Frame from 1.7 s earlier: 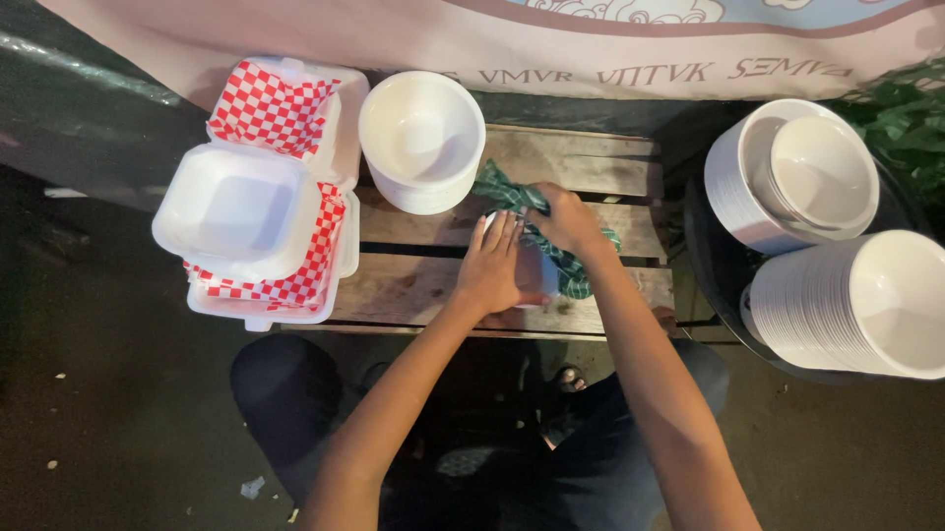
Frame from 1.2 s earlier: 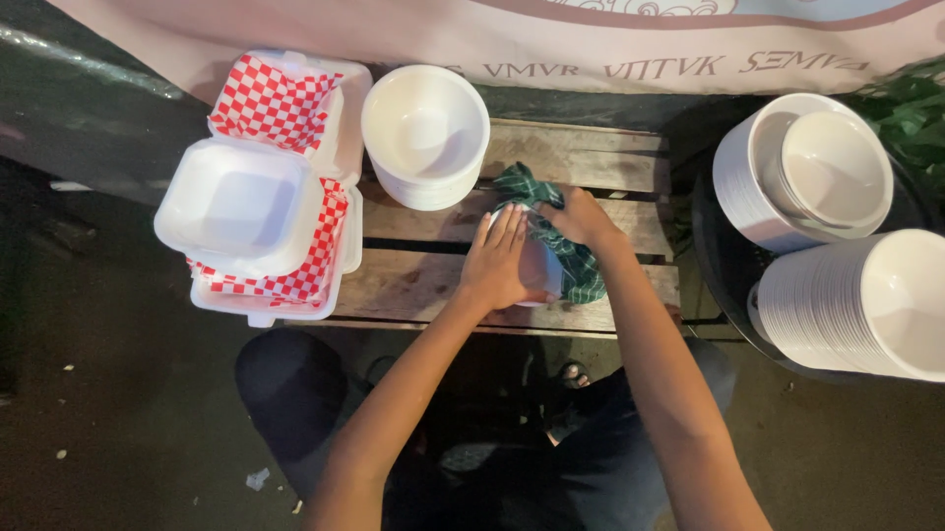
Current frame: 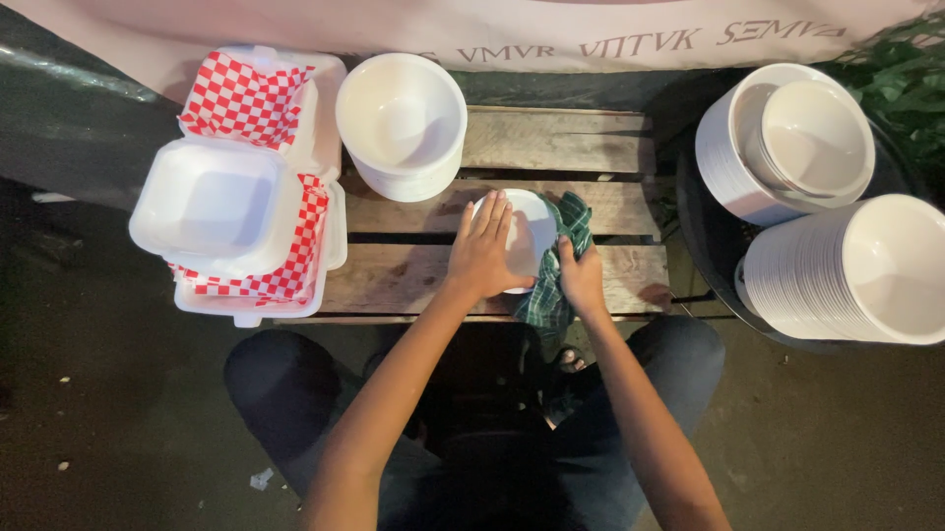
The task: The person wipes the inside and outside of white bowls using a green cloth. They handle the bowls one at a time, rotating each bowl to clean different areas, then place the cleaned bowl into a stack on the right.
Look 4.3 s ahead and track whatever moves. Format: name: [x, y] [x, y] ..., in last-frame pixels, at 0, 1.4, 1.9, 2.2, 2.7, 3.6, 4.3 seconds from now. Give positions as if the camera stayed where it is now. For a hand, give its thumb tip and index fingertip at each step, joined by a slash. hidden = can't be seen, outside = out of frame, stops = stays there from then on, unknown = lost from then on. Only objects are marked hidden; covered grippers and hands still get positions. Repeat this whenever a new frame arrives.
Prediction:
green checked cloth: [558, 265] [543, 180] [534, 215] [552, 235] [559, 257] [551, 277] [563, 204]
right hand: [563, 232]/[566, 235] [538, 167]/[549, 152] [520, 196]/[531, 186] [531, 205]/[550, 201] [558, 226]/[569, 227] [555, 257]/[565, 257] [557, 185]/[565, 173]

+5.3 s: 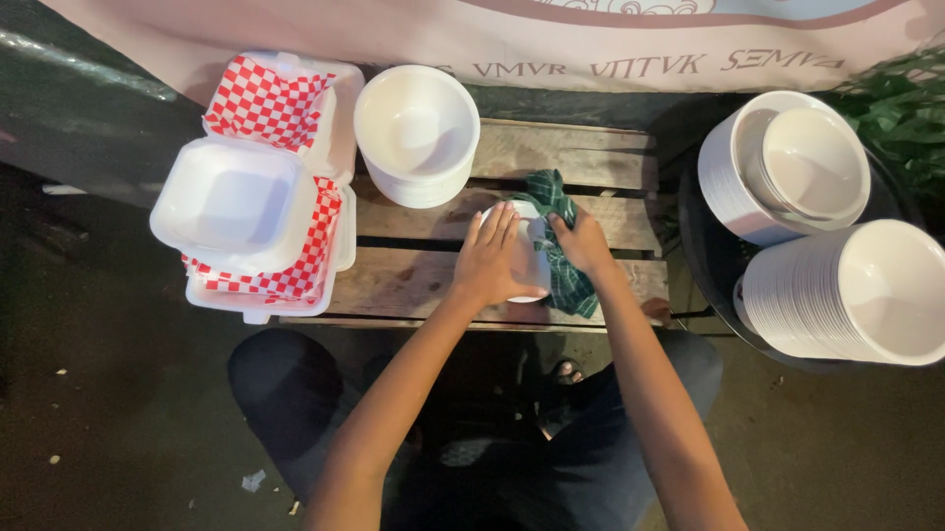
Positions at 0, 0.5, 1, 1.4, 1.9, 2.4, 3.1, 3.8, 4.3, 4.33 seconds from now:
green checked cloth: [560, 243] [566, 259] [563, 269] [565, 266] [562, 205] [549, 224] [564, 254] [564, 272] stops
right hand: [547, 214]/[556, 214] [566, 234]/[572, 230] [565, 255]/[580, 242] [567, 251]/[580, 240] [559, 191]/[566, 178] [529, 208]/[537, 200] [563, 223]/[565, 221] [569, 252]/[580, 242] stops

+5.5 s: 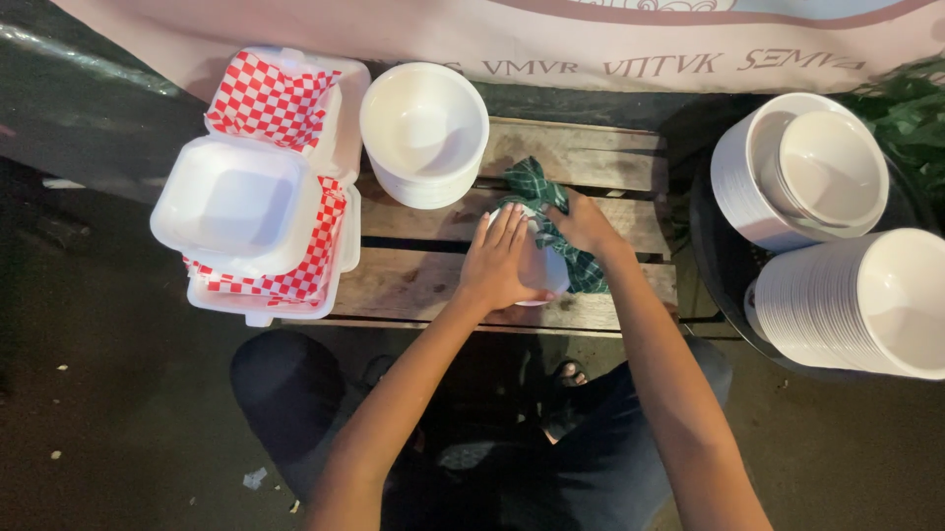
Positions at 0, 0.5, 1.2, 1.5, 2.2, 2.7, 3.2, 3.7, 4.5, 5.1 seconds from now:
green checked cloth: [555, 223] [572, 249] [570, 268] [568, 273] [588, 223] [551, 217] [569, 245] [572, 259] [578, 265] [549, 209]
right hand: [544, 207]/[546, 195] [561, 219]/[563, 219] [575, 247]/[580, 241] [575, 260]/[583, 247] [593, 200]/[596, 188] [536, 205]/[539, 187] [553, 213]/[558, 213] [573, 232]/[577, 226] [585, 247]/[588, 242] [543, 201]/[548, 184]

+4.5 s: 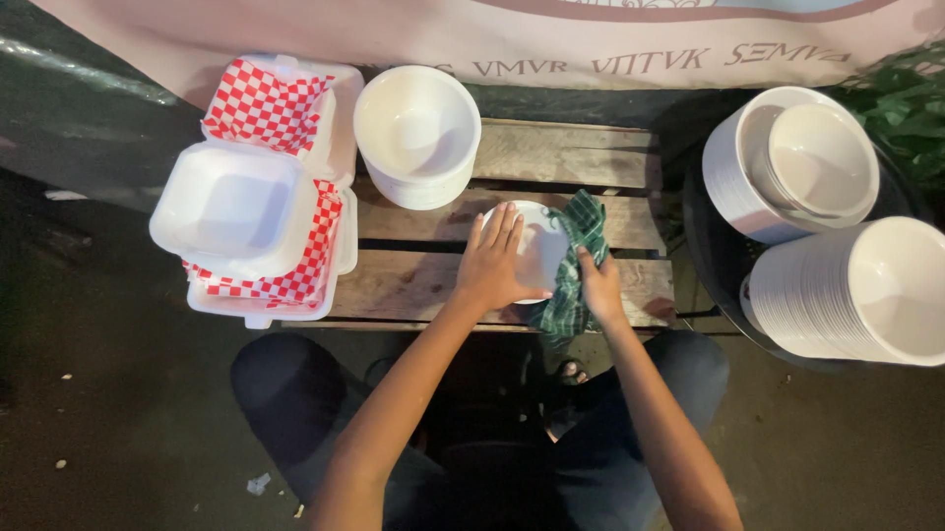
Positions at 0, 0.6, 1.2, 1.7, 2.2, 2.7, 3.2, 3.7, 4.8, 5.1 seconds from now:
green checked cloth: [573, 265] [542, 210] [562, 245] [569, 256] [566, 269] [574, 244] [540, 219] [561, 245] [568, 271] [573, 263]
right hand: [580, 247]/[583, 242] [536, 202]/[540, 185] [556, 218]/[559, 224] [573, 238]/[580, 230] [570, 259]/[578, 249] [576, 224]/[581, 220] [533, 214]/[541, 196] [552, 221]/[559, 218] [572, 260]/[579, 248] [576, 247]/[579, 238]

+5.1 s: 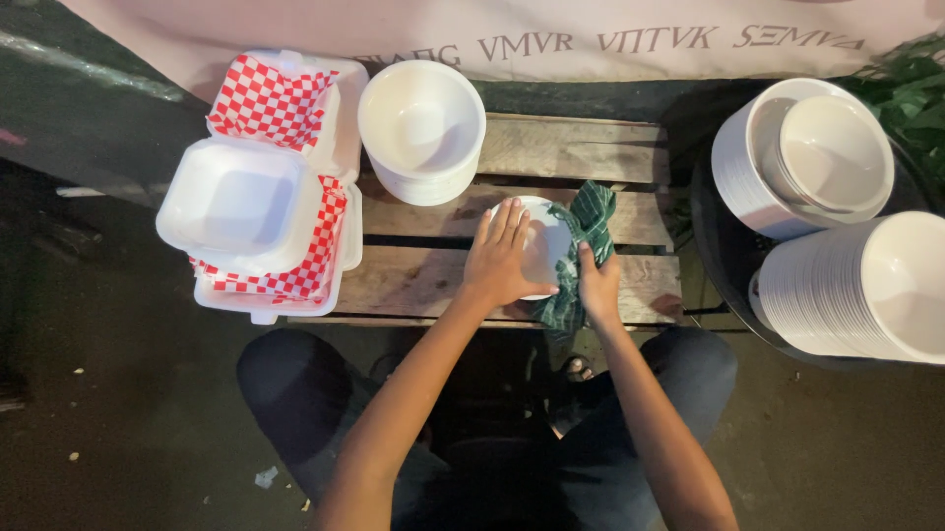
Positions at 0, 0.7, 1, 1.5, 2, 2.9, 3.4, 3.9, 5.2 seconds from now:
green checked cloth: [579, 255] [544, 207] [547, 211] [562, 227] [573, 247] [589, 237] [538, 195] [550, 218] [572, 262]
right hand: [583, 239]/[586, 230] [536, 202]/[539, 184] [538, 206]/[544, 187] [549, 207]/[554, 210] [574, 233]/[580, 225] [598, 224]/[604, 212] [539, 191]/[537, 172] [538, 203]/[548, 194] [580, 245]/[585, 243]

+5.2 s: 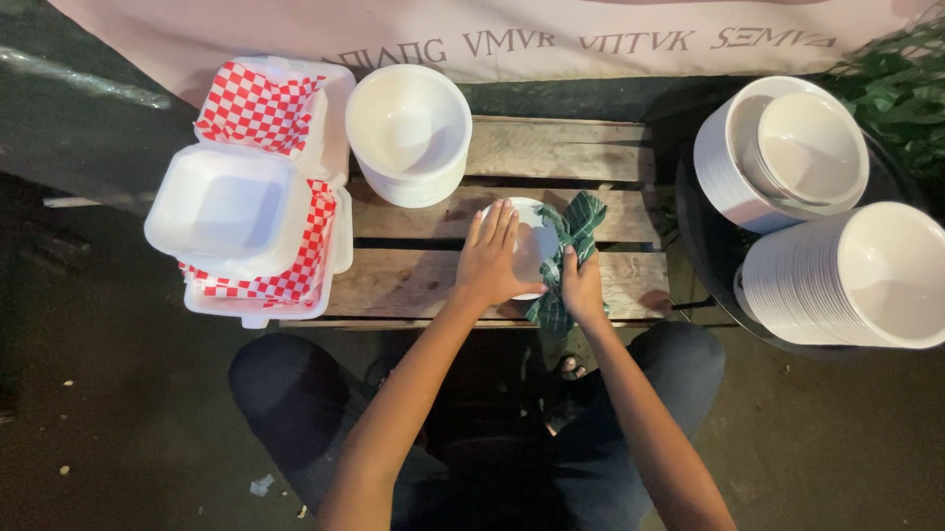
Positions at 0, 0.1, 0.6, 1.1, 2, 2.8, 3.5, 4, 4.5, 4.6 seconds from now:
green checked cloth: [563, 260] [562, 265] [575, 244] [560, 246] [579, 279] [597, 272] [626, 299] [592, 257] [560, 236] [560, 236]
right hand: [570, 243]/[575, 240] [569, 248]/[574, 246] [575, 238]/[595, 203] [534, 252]/[525, 225] [535, 274]/[528, 257] [578, 269]/[573, 259] [626, 286]/[600, 259] [589, 247]/[586, 220] [545, 244]/[530, 213] [544, 243]/[529, 212]

